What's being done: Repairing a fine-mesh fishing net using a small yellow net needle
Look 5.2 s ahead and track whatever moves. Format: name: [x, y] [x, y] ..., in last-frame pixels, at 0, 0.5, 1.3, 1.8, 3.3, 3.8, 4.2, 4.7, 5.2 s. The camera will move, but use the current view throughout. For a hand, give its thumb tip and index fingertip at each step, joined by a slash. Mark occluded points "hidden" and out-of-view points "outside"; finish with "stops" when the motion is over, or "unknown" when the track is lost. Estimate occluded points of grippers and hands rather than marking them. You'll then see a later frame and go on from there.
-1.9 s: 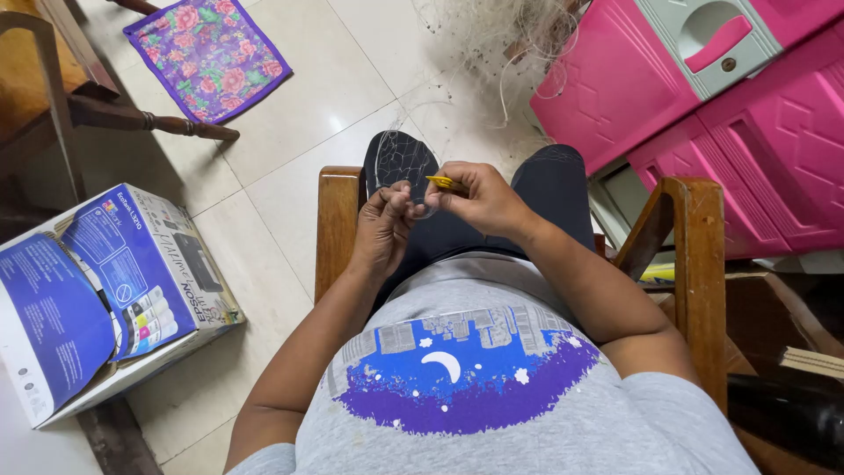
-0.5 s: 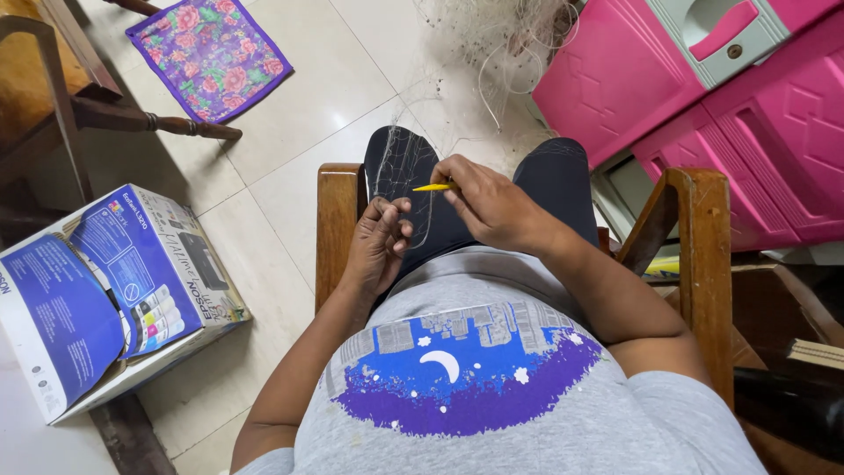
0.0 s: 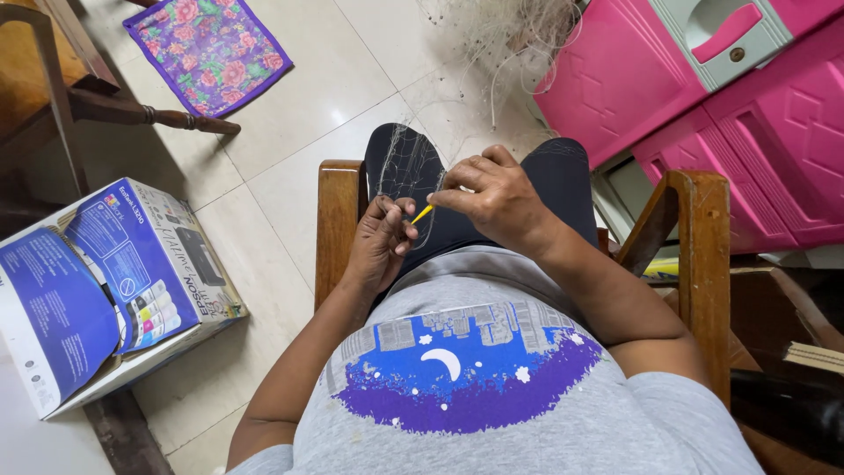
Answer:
yellow net needle: [433, 206] [447, 196] [416, 246] [498, 208] [471, 216] [446, 187] [414, 216] [466, 235] [515, 237]
left hand: [398, 209]/[394, 212] [399, 211]/[396, 212] [395, 208]/[395, 212] [366, 198]/[374, 203] [409, 200]/[380, 212] [414, 207]/[386, 213] [419, 214]/[391, 217] [425, 208]/[394, 214] [401, 191]/[374, 199]
right hand: [440, 188]/[437, 200] [440, 192]/[433, 208] [420, 269]/[417, 267] [486, 217]/[479, 190] [470, 232]/[427, 195] [433, 189]/[436, 180] [414, 219]/[413, 204] [488, 257]/[486, 249] [496, 251]/[493, 208]

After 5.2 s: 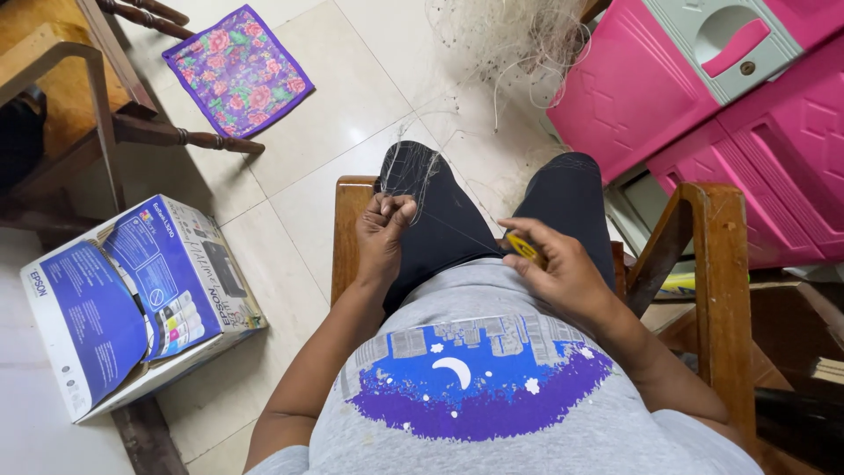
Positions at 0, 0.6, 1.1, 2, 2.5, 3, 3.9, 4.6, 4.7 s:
yellow net needle: [522, 247] [530, 267] [563, 242] [449, 231] [441, 224] [440, 224] [421, 229] [524, 216] [513, 210]
fine-mesh translucent fishing net: [411, 169] [411, 169] [416, 174] [419, 174] [422, 177] [419, 174] [428, 176] [416, 170] [413, 171]
left hand: [413, 203]/[387, 212] [407, 213]/[389, 214] [434, 226]/[403, 222] [435, 236]/[403, 223] [423, 220]/[411, 235] [387, 204]/[409, 231] [391, 208]/[418, 236] [401, 207]/[403, 222] [398, 207]/[400, 221]
right hand: [504, 260]/[501, 218] [515, 272]/[505, 271] [532, 247]/[520, 245] [456, 237]/[455, 230] [451, 226]/[453, 222] [452, 224]/[455, 222] [431, 227]/[419, 214] [526, 225]/[523, 217] [505, 218]/[499, 198]

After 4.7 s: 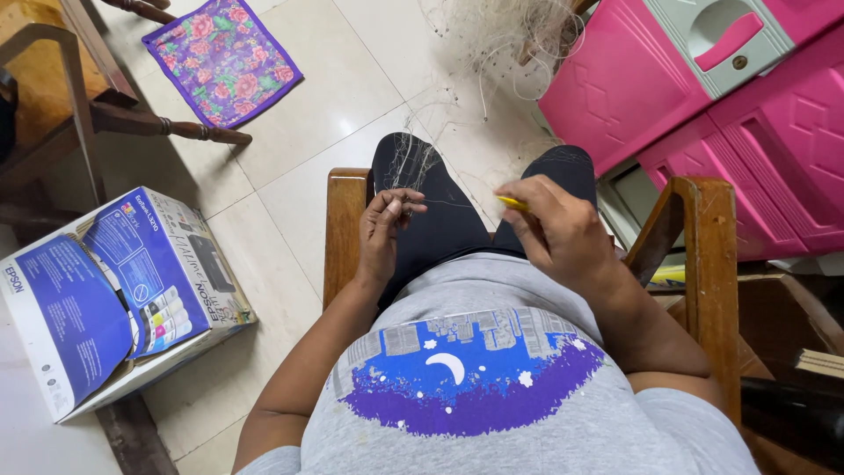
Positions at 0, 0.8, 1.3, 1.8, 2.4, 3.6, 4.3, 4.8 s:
yellow net needle: [514, 203] [505, 227] [464, 190] [427, 210] [515, 220] [472, 249] [472, 261] [556, 220]
fine-mesh translucent fishing net: [410, 162] [406, 167] [406, 167] [413, 168] [398, 163] [403, 165] [392, 167] [387, 167]
left hand: [394, 200]/[396, 214] [422, 208]/[390, 219] [408, 206]/[390, 221] [419, 214]/[396, 224] [406, 200]/[385, 215] [396, 222]/[376, 228] [327, 225]/[408, 154] [329, 201]/[398, 150]
right hand: [506, 211]/[500, 191] [465, 232]/[452, 225] [443, 188]/[441, 182] [421, 217]/[428, 206] [522, 220]/[521, 213] [443, 243]/[433, 246] [441, 262]/[411, 246] [536, 220]/[507, 183]

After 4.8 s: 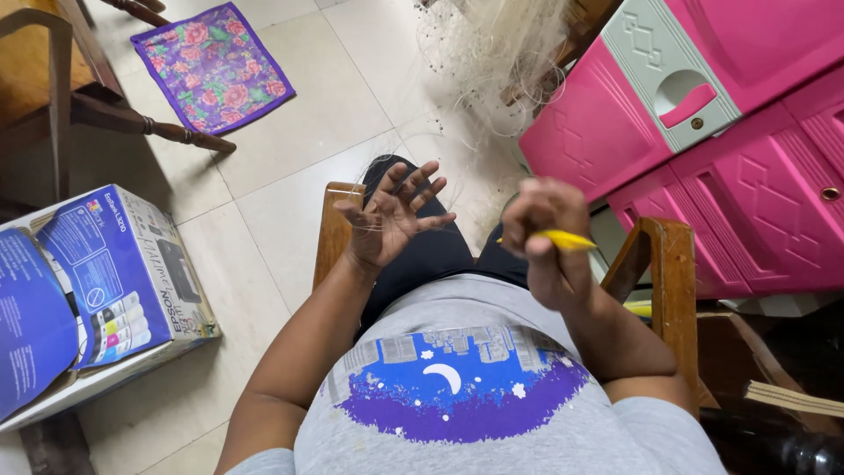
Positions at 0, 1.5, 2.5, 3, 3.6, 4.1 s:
yellow net needle: [557, 240] [458, 207] [505, 267] [491, 239] [606, 226] [481, 272]
fine-mesh translucent fishing net: [392, 182] [398, 176] [397, 171] [408, 172] [416, 176] [422, 177]
left hand: [333, 209]/[403, 167] [368, 237]/[427, 187] [377, 242]/[410, 207] [376, 241]/[400, 215] [375, 233]/[395, 214] [403, 251]/[419, 237]
right hand: [540, 238]/[511, 204] [434, 209]/[434, 213] [504, 273]/[503, 271] [486, 245]/[487, 245] [611, 229]/[595, 233] [472, 253]/[469, 269]

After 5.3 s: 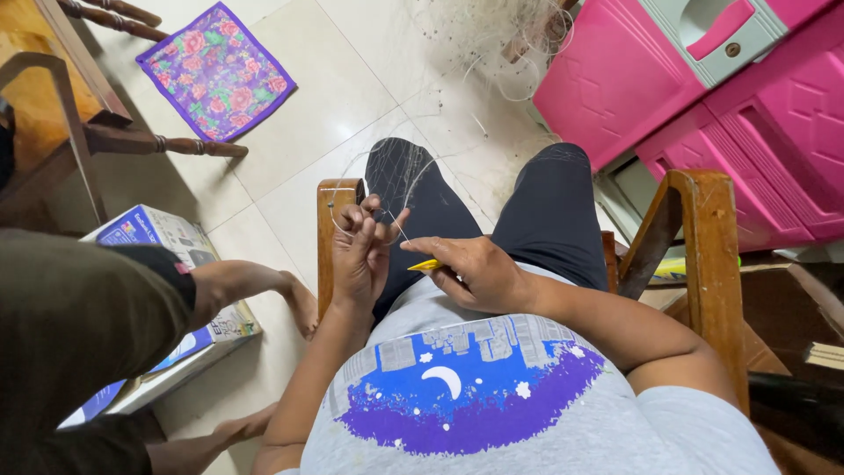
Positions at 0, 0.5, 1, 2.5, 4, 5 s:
yellow net needle: [427, 265] [423, 264] [410, 251] [469, 269] [418, 315] [516, 223]
left hand: [371, 222]/[358, 222] [380, 248]/[361, 237] [383, 233]/[364, 234] [391, 230]/[376, 230] [397, 235]/[381, 224] [388, 230]/[370, 227]
right hand: [429, 266]/[403, 245] [424, 267]/[401, 244] [422, 261]/[392, 243] [478, 299]/[477, 290] [420, 315]/[398, 314] [506, 218]/[501, 216]

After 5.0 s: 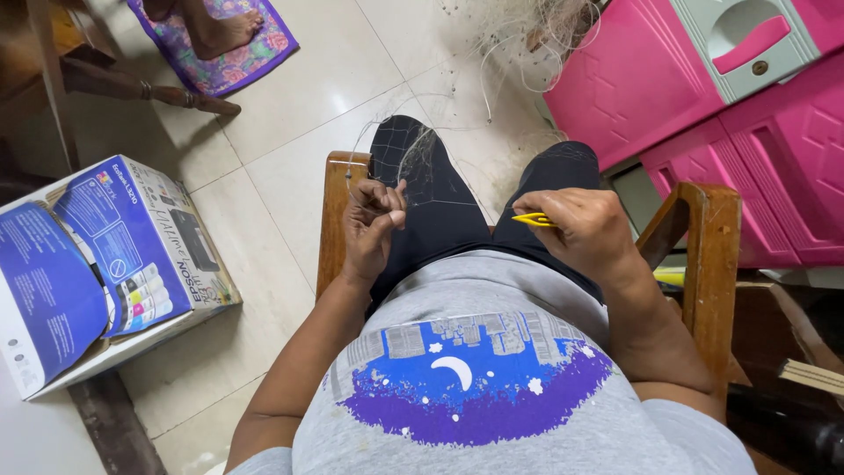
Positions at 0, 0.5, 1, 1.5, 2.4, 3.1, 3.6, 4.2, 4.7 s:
yellow net needle: [535, 219] [519, 224] [537, 219] [524, 213] [525, 193] [455, 200] [440, 177] [424, 194] [423, 220]
fine-mesh translucent fishing net: [405, 156] [409, 155] [422, 150] [423, 145] [422, 140] [417, 141] [416, 142] [422, 144] [423, 140]
left hand: [399, 211]/[380, 206] [411, 202]/[390, 199] [446, 196]/[438, 163] [415, 182]/[418, 195] [394, 181]/[390, 191] [409, 178]/[399, 189] [390, 170]/[399, 172] [399, 176]/[408, 181] [408, 173]/[409, 190]
right hand: [525, 213]/[522, 210] [505, 224]/[500, 219] [512, 216]/[509, 214] [512, 211]/[507, 208] [504, 197]/[500, 198] [470, 190]/[427, 207] [442, 175]/[439, 173] [429, 193]/[427, 187] [435, 257]/[429, 258]

